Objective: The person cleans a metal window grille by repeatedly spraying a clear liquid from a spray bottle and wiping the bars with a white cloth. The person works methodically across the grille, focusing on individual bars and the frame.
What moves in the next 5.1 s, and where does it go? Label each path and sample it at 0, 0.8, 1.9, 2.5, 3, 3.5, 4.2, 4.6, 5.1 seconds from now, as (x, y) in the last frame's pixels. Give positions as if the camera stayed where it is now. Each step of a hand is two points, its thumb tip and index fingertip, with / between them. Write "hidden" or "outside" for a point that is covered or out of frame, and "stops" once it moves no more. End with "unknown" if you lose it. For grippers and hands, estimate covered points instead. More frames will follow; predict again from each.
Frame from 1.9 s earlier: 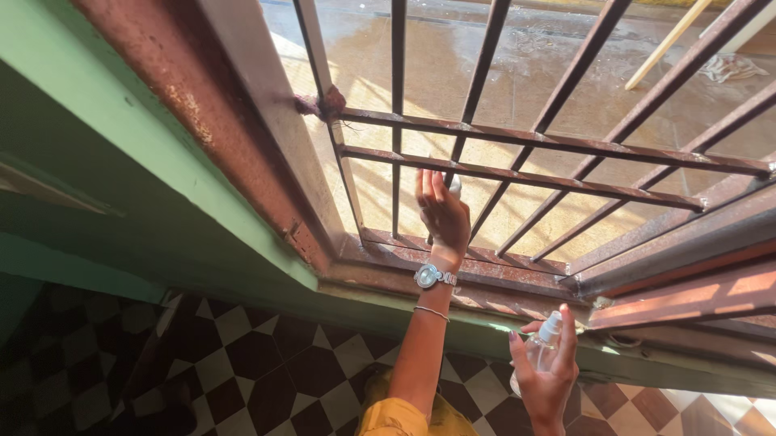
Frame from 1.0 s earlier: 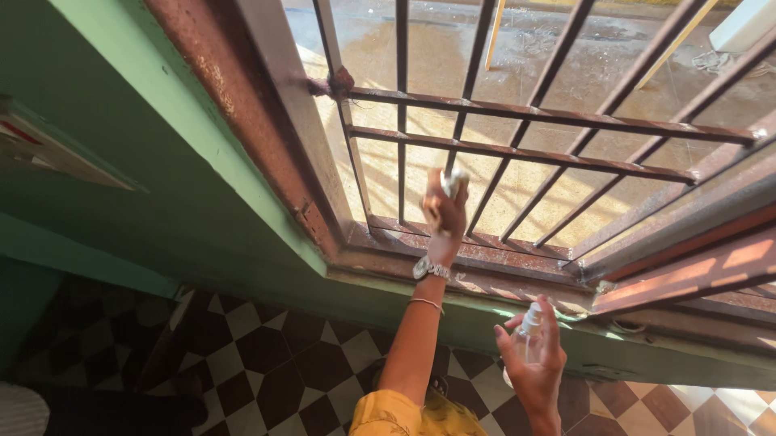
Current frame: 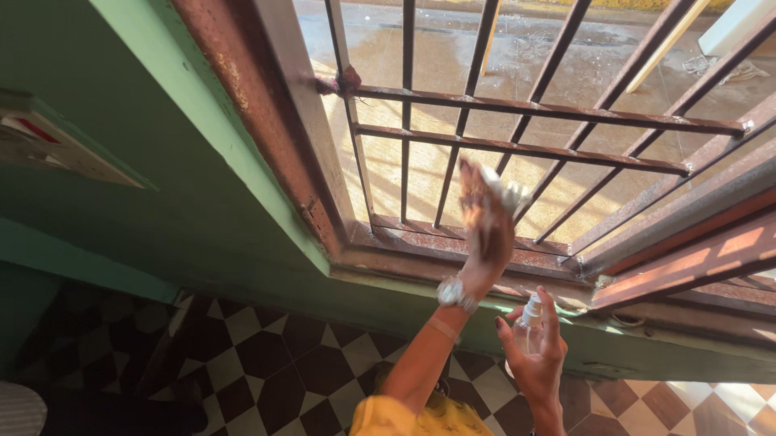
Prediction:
clear plastic spray bottle: (526, 333) (523, 333) (544, 326) (550, 345) (554, 339) (554, 340) (535, 336) (526, 340) (524, 333)
small white cloth: (507, 194) (486, 216) (558, 189) (515, 230) (584, 200) (550, 233) (484, 262) (531, 196) (513, 237)
left hand: (498, 198)/(476, 174) (475, 215)/(469, 193) (551, 195)/(547, 171) (504, 237)/(500, 204) (583, 206)/(575, 187) (550, 227)/(558, 209) (486, 253)/(486, 246) (532, 196)/(530, 178) (501, 239)/(505, 210)
right hand: (501, 323)/(540, 287) (499, 325)/(533, 286) (521, 310)/(570, 280) (528, 326)/(579, 297) (538, 319)/(587, 292) (543, 319)/(592, 298) (519, 319)/(569, 288) (508, 327)/(553, 291) (504, 322)/(546, 280)

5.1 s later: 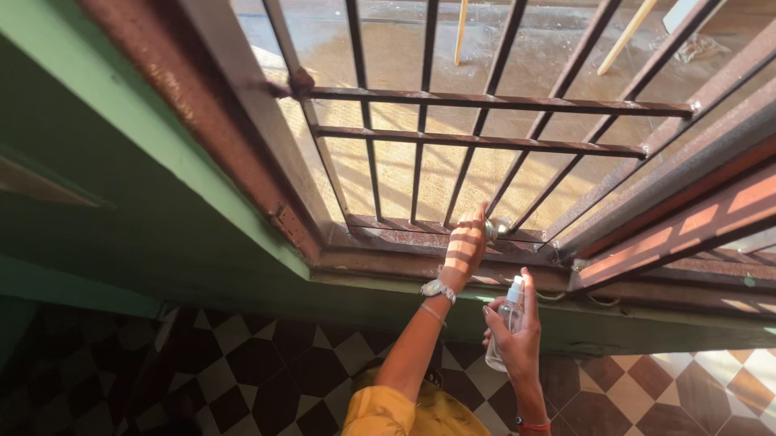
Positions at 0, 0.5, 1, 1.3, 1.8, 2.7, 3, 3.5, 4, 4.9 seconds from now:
clear plastic spray bottle: (507, 322) (488, 318) (475, 317) (470, 305) (461, 297) (466, 282) (456, 286) (453, 309) (434, 308) (444, 327)
small white cloth: (492, 229) (463, 191) (463, 215) (432, 236) (439, 185) (364, 209) (393, 172) (387, 210) (394, 236) (422, 222)
left hand: (481, 232)/(483, 202) (471, 187)/(456, 166) (461, 217)/(455, 197) (437, 238)/(426, 220) (427, 184)/(436, 174) (354, 211)/(353, 196) (397, 159)/(392, 158) (393, 197)/(391, 194) (392, 233)/(386, 210) (419, 227)/(413, 205)
right hand: (487, 313)/(525, 269) (469, 310)/(503, 264) (456, 307)/(485, 263) (450, 300)/(479, 256) (442, 286)/(473, 244) (449, 276)/(481, 234) (437, 284)/(458, 240) (435, 303)/(455, 260) (420, 310)/(430, 268) (432, 334)/(444, 291)

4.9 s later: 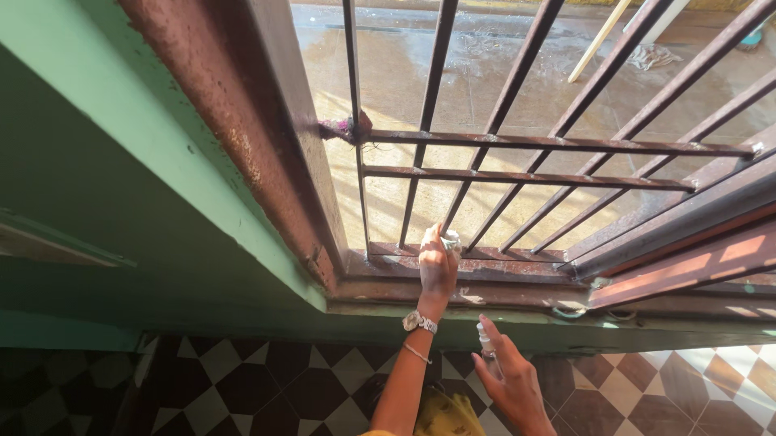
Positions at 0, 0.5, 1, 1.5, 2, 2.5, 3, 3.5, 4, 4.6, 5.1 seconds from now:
clear plastic spray bottle: (489, 351) (524, 346) (540, 345) (538, 347) (559, 351) (560, 352) (574, 350) (573, 351) (564, 348) (545, 332) (516, 345)
small white cloth: (449, 241) (509, 227) (485, 233) (500, 288) (550, 205) (516, 253) (609, 214) (534, 247) (497, 293) (396, 266) (398, 261)
left hand: (446, 246)/(439, 224) (513, 222)/(490, 203) (483, 238)/(474, 216) (504, 293)/(498, 263) (547, 197)/(541, 189) (503, 253)/(497, 233) (607, 212)/(600, 181) (523, 248)/(524, 225) (493, 293)/(494, 276) (392, 277)/(390, 261) (394, 271)/(394, 255)
right hand: (475, 359)/(486, 315) (502, 340)/(539, 304) (520, 338)/(555, 303) (515, 340)/(549, 303) (537, 338)/(578, 306) (537, 343)/(576, 311) (553, 335)/(597, 313) (556, 335)/(602, 314) (544, 331)/(588, 304) (528, 318)/(572, 289) (506, 335)/(525, 307)

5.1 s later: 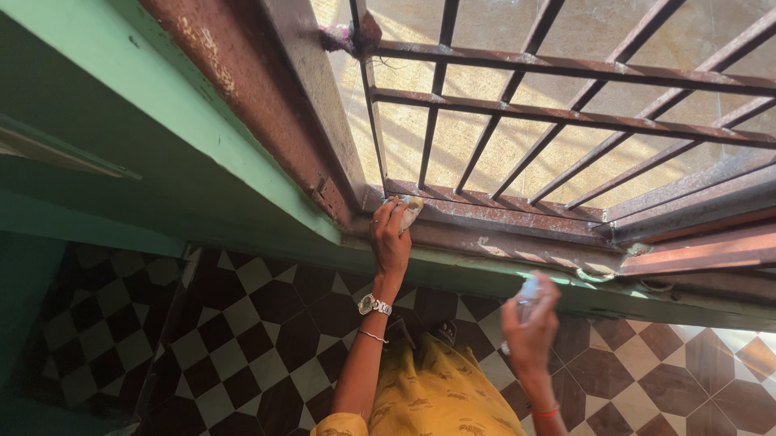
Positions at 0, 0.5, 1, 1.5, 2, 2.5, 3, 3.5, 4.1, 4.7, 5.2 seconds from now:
clear plastic spray bottle: (523, 311) (568, 338) (578, 342) (579, 324) (577, 345) (599, 351) (540, 344) (524, 351) (524, 352) (543, 354) (524, 336)
small white cloth: (409, 211) (407, 209) (410, 207) (468, 224) (400, 208) (422, 209) (420, 209) (421, 208) (434, 218) (533, 230) (422, 203)
left hand: (403, 221)/(405, 204) (402, 219)/(403, 202) (407, 218)/(406, 198) (460, 233)/(470, 222) (394, 222)/(394, 202) (415, 219)/(417, 195) (414, 219)/(417, 195) (414, 223)/(415, 194) (427, 232)/(427, 202) (562, 229)/(546, 229) (435, 205)/(433, 202)
right hand: (514, 300)/(540, 274) (556, 322)/(596, 306) (564, 323)/(594, 310) (569, 300)/(609, 293) (571, 334)/(625, 304) (589, 334)/(648, 314) (526, 333)/(569, 312) (510, 336)/(545, 328) (503, 335)/(543, 334) (524, 337)/(559, 328) (508, 323)/(535, 307)

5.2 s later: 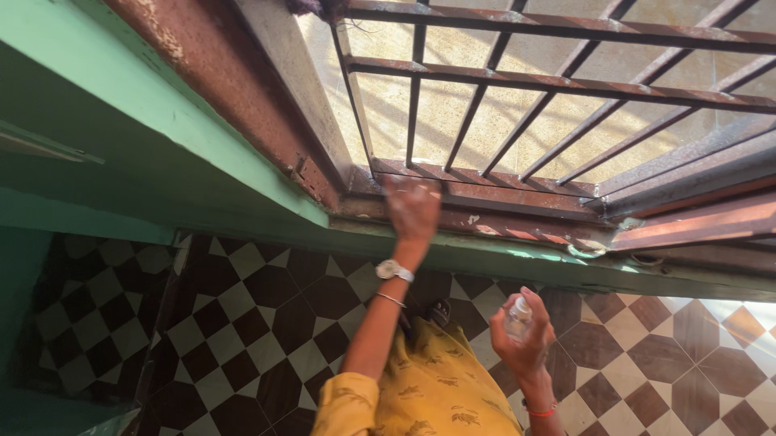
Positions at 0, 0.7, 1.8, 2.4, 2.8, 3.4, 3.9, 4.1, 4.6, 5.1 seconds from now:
clear plastic spray bottle: (517, 321) (541, 336) (511, 303) (511, 308) (522, 317) (518, 320) (516, 333) (521, 330) (533, 338) (523, 339)
small white cloth: (415, 188) (532, 212) (408, 117) (435, 115) (425, 154) (483, 75) (452, 139) (442, 168) (539, 66) (495, 148)
left hand: (428, 189)/(427, 187) (573, 227)/(576, 205) (416, 138)/(401, 116) (420, 119)/(438, 116) (438, 171)/(424, 153) (497, 80)/(495, 77) (456, 144)/(461, 137) (454, 165)/(450, 158) (532, 93)/(537, 93) (518, 141)/(515, 144)
right hand: (500, 308)/(527, 291) (526, 323)/(556, 304) (496, 295)/(513, 272) (493, 306)/(513, 277) (504, 312)/(529, 280) (501, 319)/(522, 282) (497, 326)/(523, 284) (503, 325)/(532, 284) (513, 333)/(544, 282) (505, 335)/(534, 285)

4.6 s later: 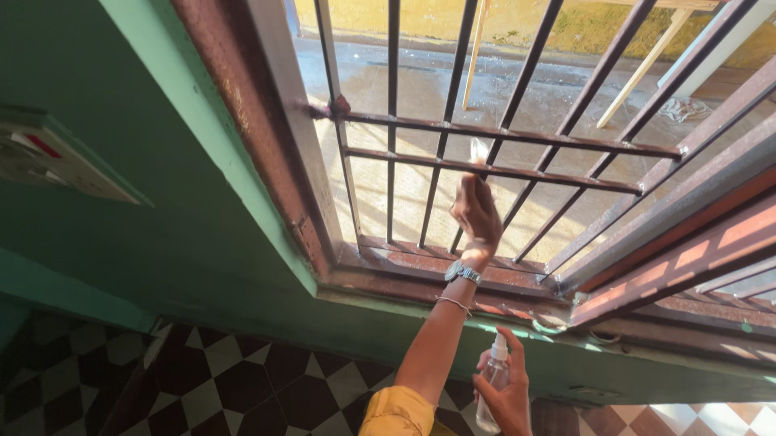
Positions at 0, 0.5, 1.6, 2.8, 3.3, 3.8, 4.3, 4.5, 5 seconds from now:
clear plastic spray bottle: (492, 383) (486, 389) (452, 305) (424, 239) (437, 208) (426, 210) (438, 220) (432, 220) (406, 244)
small white cloth: (478, 159) (457, 222) (457, 259) (465, 225) (543, 202) (511, 230) (487, 268) (467, 269) (503, 218)
left hand: (474, 176)/(478, 177) (475, 216)/(473, 219) (457, 270)/(468, 241) (450, 242)/(435, 217) (460, 211)/(450, 200) (452, 210)/(439, 205) (459, 232)/(450, 212) (459, 236)/(448, 220) (436, 249)/(416, 229)
right hand: (475, 379)/(499, 329) (470, 385)/(493, 336) (458, 280)/(473, 256) (455, 238)/(470, 230) (524, 197)/(551, 186) (507, 216)/(514, 220) (479, 277)/(493, 265) (472, 274)/(483, 265) (486, 201)/(502, 201)

